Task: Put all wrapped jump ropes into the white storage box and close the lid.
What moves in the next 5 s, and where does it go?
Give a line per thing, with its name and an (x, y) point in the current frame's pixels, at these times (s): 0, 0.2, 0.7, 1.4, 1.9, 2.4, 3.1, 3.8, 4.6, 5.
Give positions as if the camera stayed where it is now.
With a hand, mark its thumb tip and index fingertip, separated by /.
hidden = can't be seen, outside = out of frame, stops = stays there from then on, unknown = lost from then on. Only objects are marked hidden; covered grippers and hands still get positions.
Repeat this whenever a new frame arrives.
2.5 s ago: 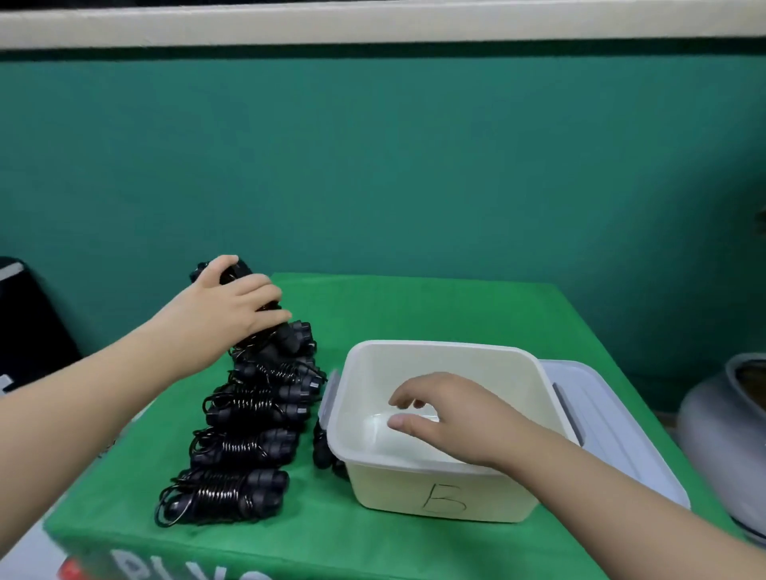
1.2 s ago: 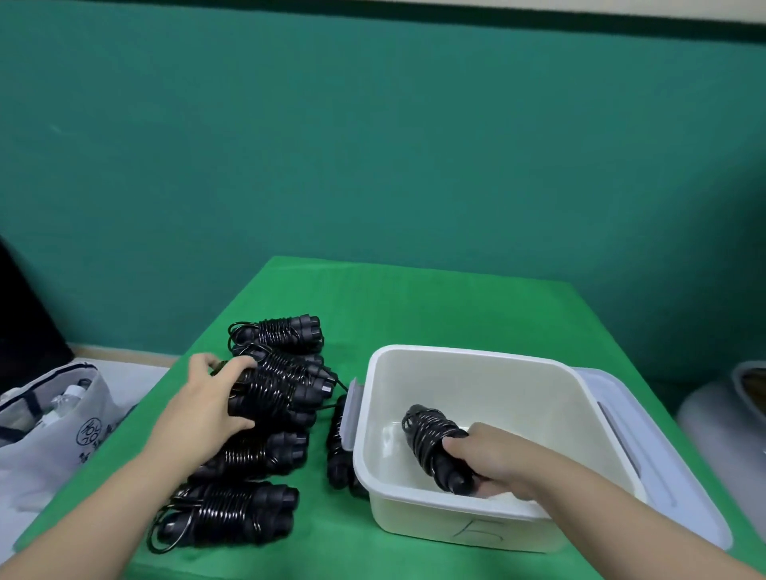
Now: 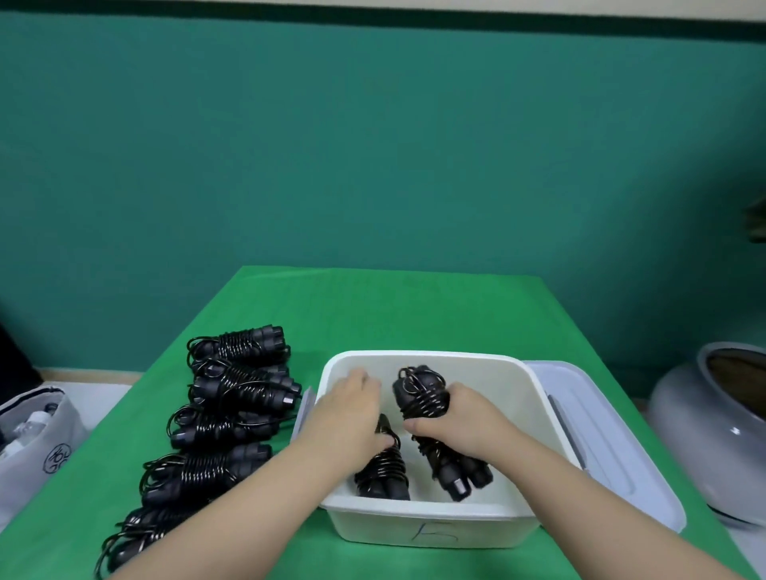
wrapped black jump rope: (438, 431) (442, 464) (441, 468) (407, 457) (411, 478) (416, 470) stops
wrapped black jump rope: (381, 460) (387, 482) (372, 474) (363, 464) stops
wrapped black jump rope: (239, 347) (239, 347) (239, 347) (239, 347) (239, 347) (239, 347) (239, 347) (252, 345) (242, 214) (409, 296)
wrapped black jump rope: (245, 389) (245, 389) (245, 389) (245, 389) (245, 389) (245, 389) (245, 389) (259, 393) (241, 293) (399, 384)
left hand: (397, 433)/(379, 377) (405, 511)/(399, 432) (361, 499)/(405, 410) (333, 397)/(373, 379) (337, 400)/(373, 392) (259, 380)/(258, 358) (222, 343)/(174, 343) (241, 338)/(216, 323) (220, 225)/(191, 184) (386, 289)/(383, 250)
right hand: (403, 424)/(426, 419) (412, 454)/(427, 459) (435, 457)/(446, 461) (393, 472)/(397, 465) (375, 484)/(367, 397) (373, 502)/(363, 420) (375, 505)/(363, 419) (374, 505)/(361, 418) (366, 488)/(357, 405) (441, 362)/(483, 275)

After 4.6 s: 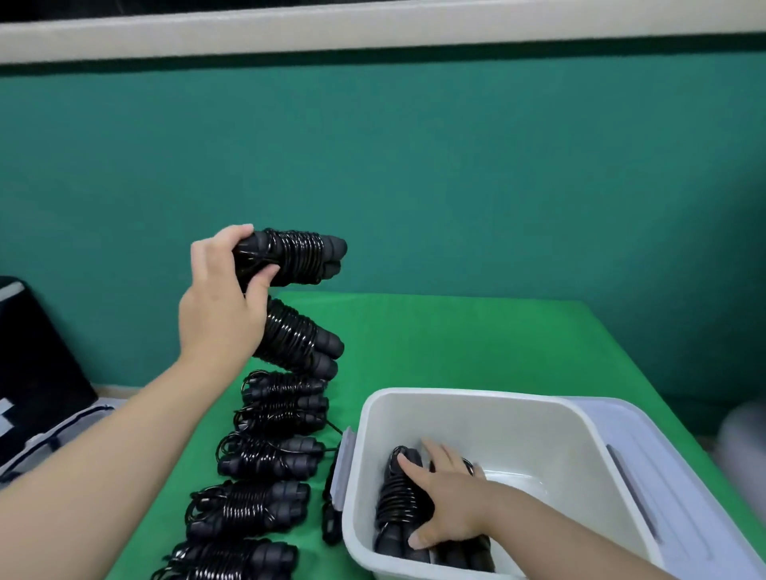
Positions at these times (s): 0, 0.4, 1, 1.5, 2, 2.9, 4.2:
wrapped black jump rope: (291, 257) (460, 340) (601, 451) (581, 460) (573, 456) (572, 460) (546, 523)
wrapped black jump rope: (291, 338) (455, 438) (563, 514) (561, 531) (526, 501) (518, 516) (500, 512)
left hand: (269, 267)/(245, 229) (431, 330)/(429, 291) (559, 406)/(536, 414) (526, 542)/(548, 484) (487, 489)/(539, 465) (500, 531)/(547, 530) (458, 536)/(447, 449)
right hand: (410, 536)/(397, 443) (492, 410)/(533, 314) (593, 465)/(626, 491) (561, 466)/(592, 468) (556, 469)/(590, 456) (561, 467)/(591, 446) (518, 514)/(520, 463)

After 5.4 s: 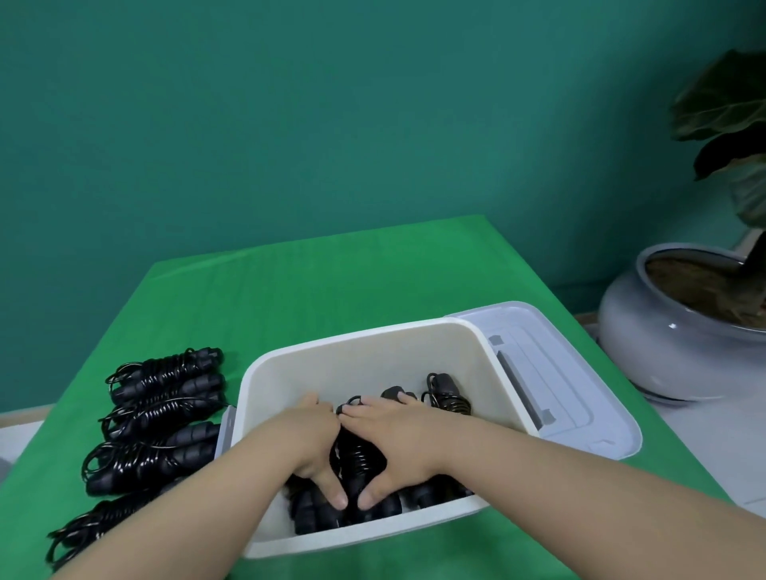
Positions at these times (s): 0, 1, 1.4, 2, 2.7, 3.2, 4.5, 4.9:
wrapped black jump rope: (110, 523) (110, 523) (110, 523) (115, 542) (17, 353) (374, 373) (391, 432) (395, 432)
wrapped black jump rope: hidden outside outside outside (96, 450) (358, 444) (300, 430) (299, 439)
left hand: (348, 502)/(337, 429) (164, 460)/(145, 430) (123, 490)/(59, 508) (80, 532)/(58, 569) outside (318, 329)/(305, 345) (350, 494)/(338, 436) (361, 475)/(347, 429)
right hand: (364, 499)/(340, 408) (349, 494)/(334, 414) (350, 492)/(333, 413) (348, 493)/(332, 415) (301, 321)/(297, 286) (381, 418)/(402, 360) (380, 457)/(392, 412) (382, 455)/(396, 416)

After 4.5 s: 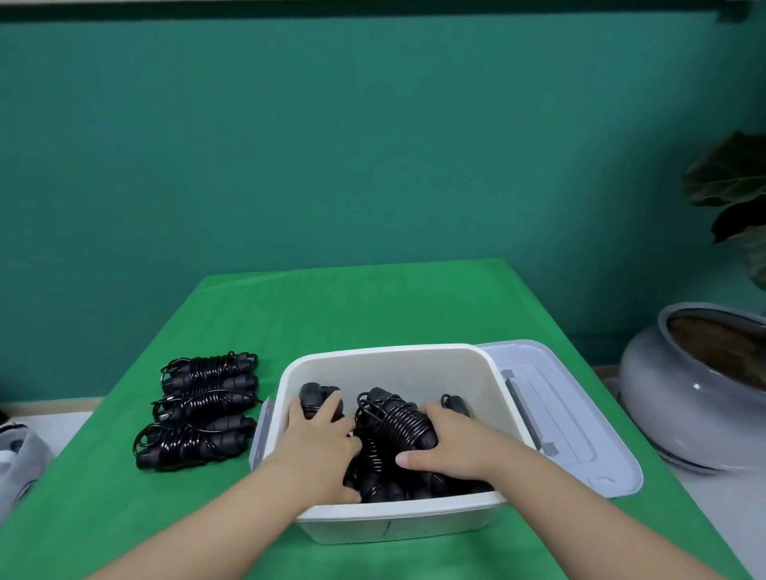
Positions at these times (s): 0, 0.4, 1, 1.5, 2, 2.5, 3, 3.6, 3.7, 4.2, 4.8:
wrapped black jump rope: (405, 433) (408, 433) (408, 433) (409, 433) (368, 429) (355, 440) stops
wrapped black jump rope: (323, 431) (322, 437) (327, 451) (324, 462) (320, 457) (309, 450) stops
wrapped black jump rope: (206, 401) (206, 401) (206, 401) (206, 401) (206, 401) (206, 401) (206, 401) (214, 400) (207, 401) (123, 372) (227, 272)
wrapped black jump rope: (195, 442) (195, 442) (195, 442) (195, 442) (195, 442) (195, 442) (195, 442) (200, 450) (199, 452) (144, 438) (239, 379)
left hand: (363, 490)/(355, 439) (374, 474)/(365, 433) (363, 432)/(351, 391) (350, 419)/(335, 396) (331, 405)/(342, 374) (311, 387)/(321, 360) (166, 410)/(137, 404) (185, 387)/(171, 423) (177, 392)/(163, 428) (138, 361)/(102, 359) (229, 267)/(185, 242)
right hand: (393, 456)/(407, 421) (395, 455)/(410, 424) (395, 451)/(409, 425) (396, 450)/(412, 427) (351, 437)/(372, 444) (328, 439)/(369, 422) (323, 438)/(371, 423) (323, 438)/(371, 421) (323, 437)/(372, 419) (323, 439)/(372, 418) (371, 366)/(390, 319)

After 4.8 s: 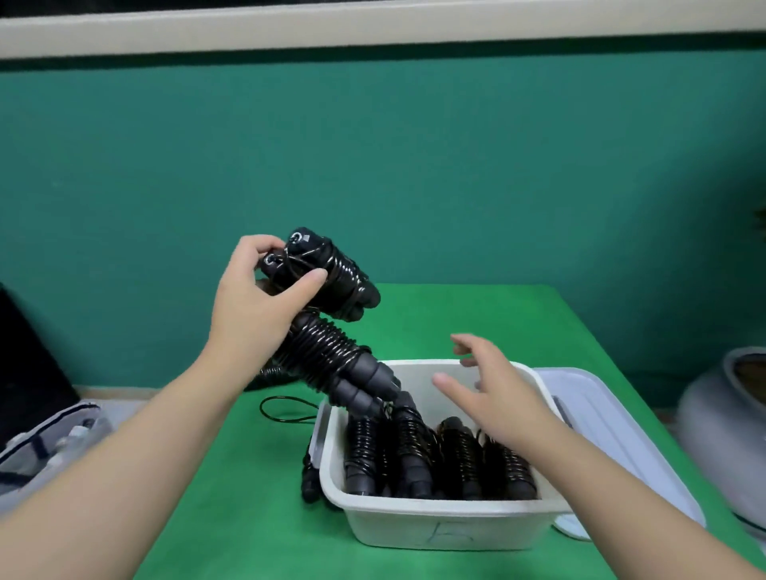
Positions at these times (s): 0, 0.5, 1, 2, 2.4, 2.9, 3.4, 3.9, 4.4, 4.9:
wrapped black jump rope: (321, 275) (501, 360) (519, 407) (515, 413) (502, 429) (489, 450) (489, 456) (488, 457) (486, 449) (496, 444)
wrapped black jump rope: (336, 362) (490, 438) (478, 459) (451, 451) (450, 455) stops
wrapped black jump rope: (269, 377) (269, 377) (269, 377) (269, 377) (269, 377) (269, 377) (269, 377) (266, 379) (338, 325) (519, 382)
left hand: (322, 272)/(292, 248) (496, 361)/(490, 321) (454, 464)/(480, 422) (494, 473)/(460, 444) (488, 462)/(468, 385) (352, 367)/(348, 343) (275, 387)/(272, 339) (286, 391)/(289, 367) (342, 352)/(340, 317) (502, 422)/(525, 381)
right hand: (431, 372)/(448, 331) (497, 407)/(510, 375) (500, 426)/(535, 400) (500, 426)/(535, 392) (497, 435)/(516, 383) (456, 421)/(491, 418) (462, 417)/(490, 428) (465, 418)/(489, 428) (478, 395)/(494, 403) (500, 395)/(508, 367)

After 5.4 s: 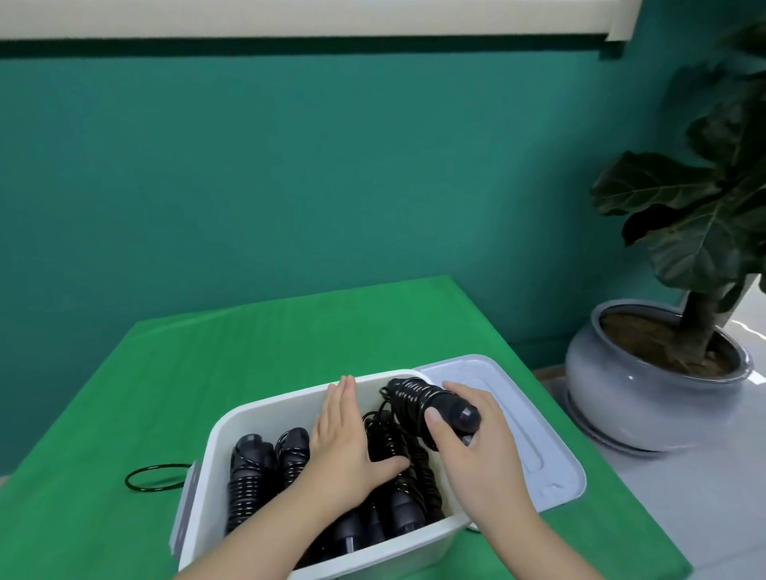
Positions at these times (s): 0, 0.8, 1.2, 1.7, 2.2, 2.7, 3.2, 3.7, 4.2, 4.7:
wrapped black jump rope: (431, 408) (422, 418) (406, 433) (387, 442) (377, 474) stops
wrapped black jump rope: (203, 551) (203, 551) (203, 551) (203, 551) (203, 551) (141, 429) (272, 461) (323, 489) (321, 487) (335, 490)
left hand: (406, 451)/(350, 371) (409, 472)/(387, 430) (405, 473)/(385, 407) (361, 456)/(364, 404) (199, 493)/(194, 461) (121, 397)/(123, 429) (212, 393)/(227, 396) (238, 450)/(237, 479) (280, 519)/(266, 473) (265, 461)/(296, 436)
right hand: (425, 406)/(434, 396) (422, 442)/(426, 403) (401, 446)/(415, 438) (355, 429)/(388, 399) (363, 449)/(405, 460) (357, 434)/(362, 392) (280, 537)/(270, 430) (340, 530)/(328, 440) (336, 528)/(335, 435) (361, 436)/(359, 453)

